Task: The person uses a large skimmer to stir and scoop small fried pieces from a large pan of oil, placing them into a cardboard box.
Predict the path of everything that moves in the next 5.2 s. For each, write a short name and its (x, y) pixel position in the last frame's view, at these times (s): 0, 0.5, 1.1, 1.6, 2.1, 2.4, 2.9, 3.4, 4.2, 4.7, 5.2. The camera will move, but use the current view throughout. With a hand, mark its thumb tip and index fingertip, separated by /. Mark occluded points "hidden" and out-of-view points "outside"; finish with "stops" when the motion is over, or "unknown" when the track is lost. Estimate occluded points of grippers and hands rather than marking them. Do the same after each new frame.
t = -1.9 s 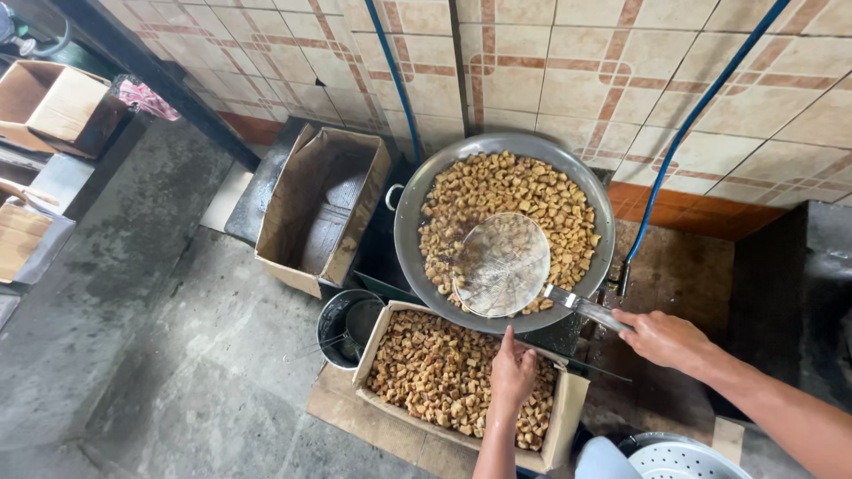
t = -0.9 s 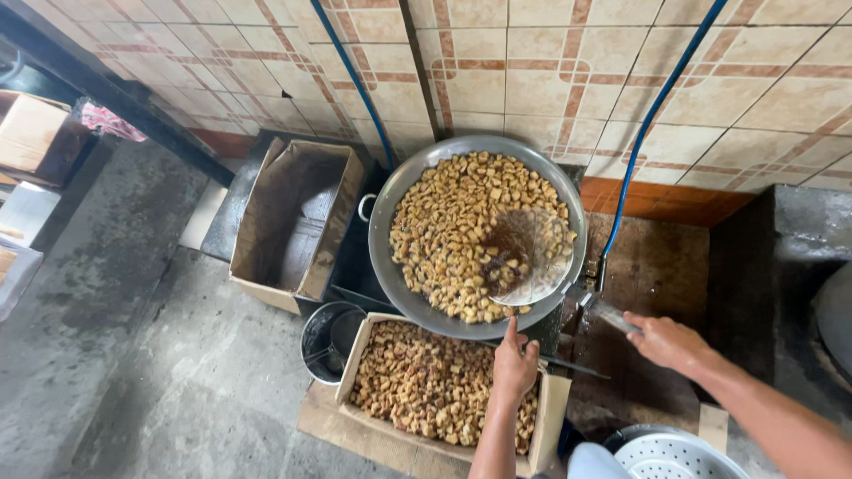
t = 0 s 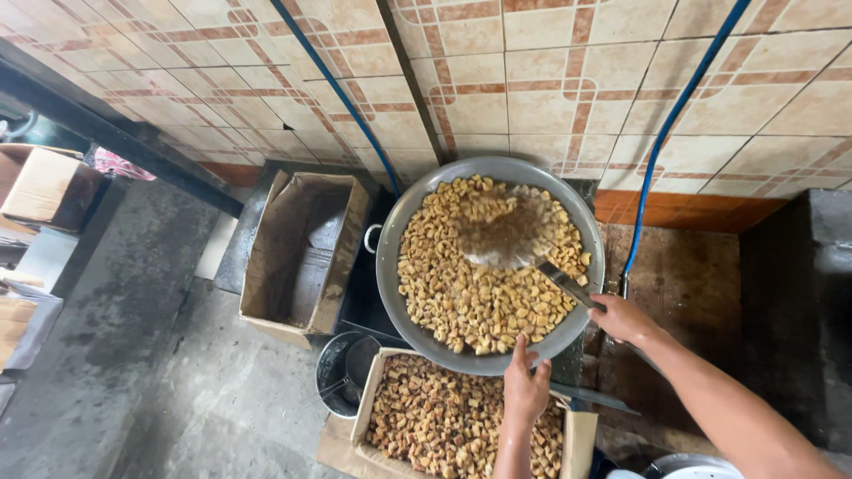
long-handled wire skimmer: (532, 257) (502, 272) (502, 312) (528, 334) (510, 343) (522, 303) (583, 257) (535, 313) (514, 317) (541, 247) (522, 250)
left hand: (544, 361)/(519, 334) (525, 369)/(499, 343) (521, 401)/(495, 373) (544, 425)/(518, 392) (616, 472)/(573, 435) (657, 474)/(617, 433) (674, 402)/(662, 377) (584, 459)/(543, 413) (577, 447)/(542, 412) (662, 350)/(636, 335) (625, 320)/(611, 313)
right hand: (587, 310)/(589, 295) (560, 316)/(559, 301) (581, 359)/(576, 340) (621, 386)/(610, 360) (552, 416)/(552, 405) (590, 396)/(588, 371) (623, 340)/(627, 323) (547, 397)/(554, 395) (534, 391)/(540, 396) (597, 327)/(612, 326) (584, 306)/(584, 298)

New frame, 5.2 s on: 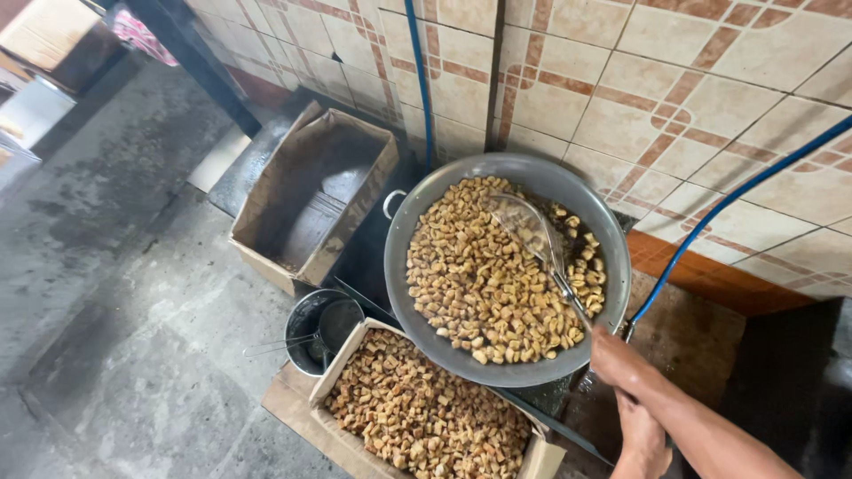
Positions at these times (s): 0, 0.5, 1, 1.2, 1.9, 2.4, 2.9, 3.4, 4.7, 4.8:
long-handled wire skimmer: (555, 269) (541, 298) (535, 302) (544, 292) (567, 333) (493, 314) (514, 337) (579, 370) (480, 338) (484, 339)
left hand: (653, 376)/(635, 362) (683, 471)/(616, 438) (614, 439)/(560, 409) (624, 444)/(582, 412) outside/(560, 452) outside/(465, 448) outside/(488, 446) outside (383, 458)/(403, 416) (388, 472)/(407, 432)
right hand: (601, 345)/(602, 337) (590, 408)/(604, 409) (550, 385)/(556, 392) (562, 384)/(572, 387) (544, 419)/(555, 426) (465, 415)/(468, 419) (489, 417)/(496, 422) (532, 457)/(545, 462) (421, 396)/(428, 401) (422, 402)/(436, 408)

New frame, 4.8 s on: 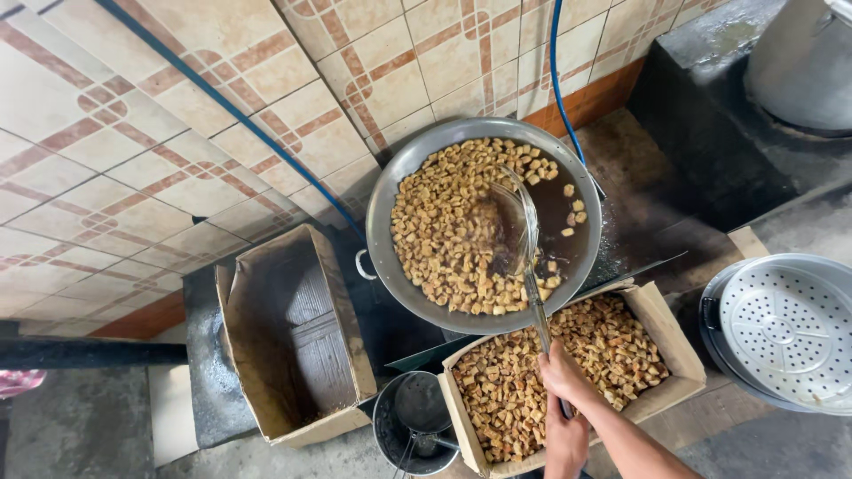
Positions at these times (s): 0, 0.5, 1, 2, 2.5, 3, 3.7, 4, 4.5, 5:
long-handled wire skimmer: (528, 266) (570, 282) (472, 310) (511, 280) (486, 325) (421, 285) (453, 303) (478, 320) (490, 342) (507, 354)
left hand: (585, 414)/(560, 379) (589, 438)/(584, 415) (429, 464)/(424, 407) (498, 450)/(494, 415) (403, 445)/(412, 413) (323, 407)/(344, 363) (374, 428)/(387, 388) (396, 478)/(418, 426) outside/(470, 451) outside/(460, 450)
right hand: (540, 355)/(552, 348) (559, 378)/(573, 372) (446, 384)/(450, 387) (484, 378)/(497, 381) (422, 381)/(430, 385) (364, 346)/(363, 351) (401, 371)/(413, 378) (421, 405)/(433, 410) (455, 438)/(478, 430) (501, 471)/(529, 444)

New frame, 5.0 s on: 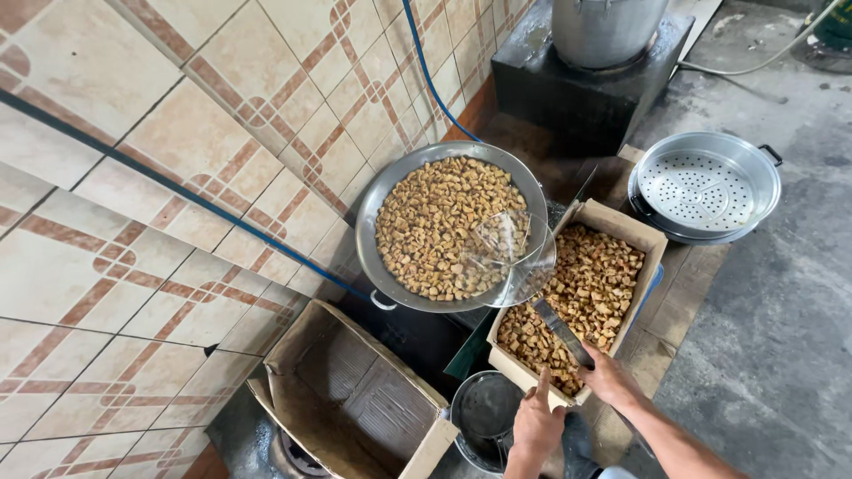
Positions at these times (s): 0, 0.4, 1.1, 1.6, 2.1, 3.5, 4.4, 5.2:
long-handled wire skimmer: (527, 287) (532, 285) (542, 257) (548, 227) (542, 213) (457, 177) (443, 215) (473, 225)
left hand: (560, 410)/(540, 369) (568, 387)/(548, 347) (598, 333)/(566, 302) (601, 295)/(562, 273) (618, 253)/(576, 245) (565, 182)/(530, 190) (541, 213)/(505, 227) (589, 218)/(552, 233)
right hand: (578, 371)/(583, 341) (588, 362)/(589, 331) (621, 318)/(612, 290) (628, 279)/(615, 256) (627, 233)/(611, 223) (509, 160)/(498, 160) (496, 186)/(481, 189) (523, 190)/(507, 194)

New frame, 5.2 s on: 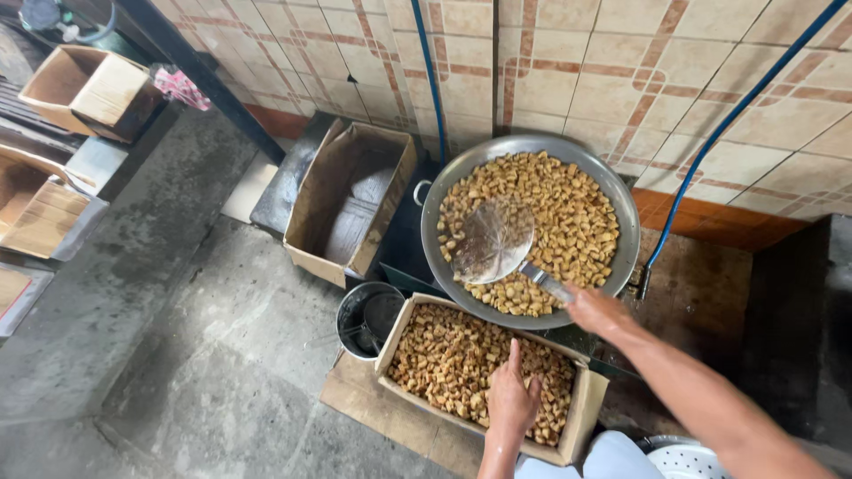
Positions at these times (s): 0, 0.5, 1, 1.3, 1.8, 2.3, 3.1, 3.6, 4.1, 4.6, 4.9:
long-handled wire skimmer: (515, 261) (545, 270) (589, 274) (605, 274) (618, 246) (594, 215) (537, 220) (526, 239) (555, 266) (594, 277) (606, 272)
left hand: (538, 382)/(508, 341) (559, 358)/(524, 322) (581, 345)/(546, 310) (590, 343)/(554, 307) (602, 314)/(577, 276) (598, 286)/(575, 251) (572, 308)/(542, 276) (554, 338)/(527, 302) (567, 348)/(537, 311) (586, 345)/(559, 309) (606, 340)/(574, 300)
right hand: (576, 305)/(572, 289) (619, 310)/(612, 293) (683, 313)/(673, 297) (684, 324)/(678, 305) (682, 301)/(681, 287) (649, 264)/(646, 254) (598, 254)/(590, 245) (598, 279)/(587, 266) (638, 305)/(628, 291) (687, 321)/(671, 302) (700, 308)/(688, 294)

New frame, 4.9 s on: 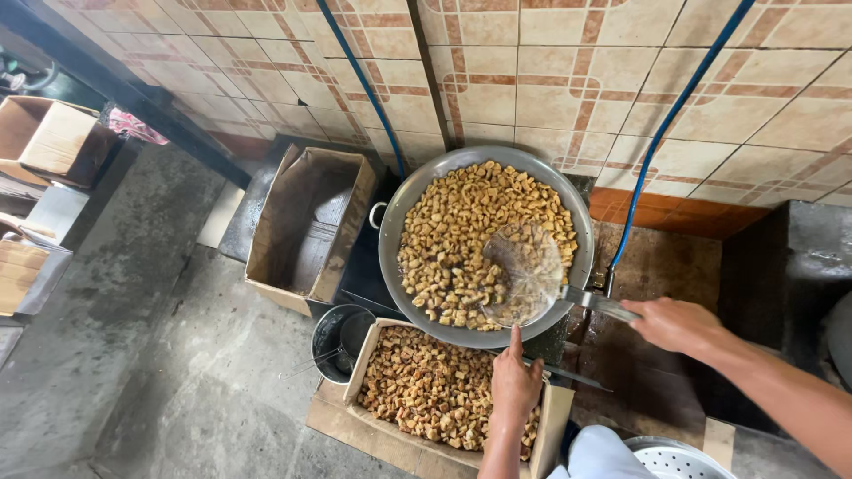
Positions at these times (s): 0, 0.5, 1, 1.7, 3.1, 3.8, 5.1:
long-handled wire skimmer: (550, 287) (579, 262) (543, 227) (499, 227) (523, 295) (520, 289) (522, 287)
left hand: (541, 364)/(510, 324) (573, 346)/(548, 306) (563, 337)/(540, 299) (522, 342)/(495, 305) (533, 384)/(513, 342) (620, 436)/(562, 383) (575, 441)/(539, 398)
right hand: (638, 323)/(629, 307) (658, 328)/(657, 310) (587, 282)/(590, 267) (540, 275)/(540, 265) (602, 346)/(596, 326) (565, 365)/(568, 350) (533, 368)/(542, 375)

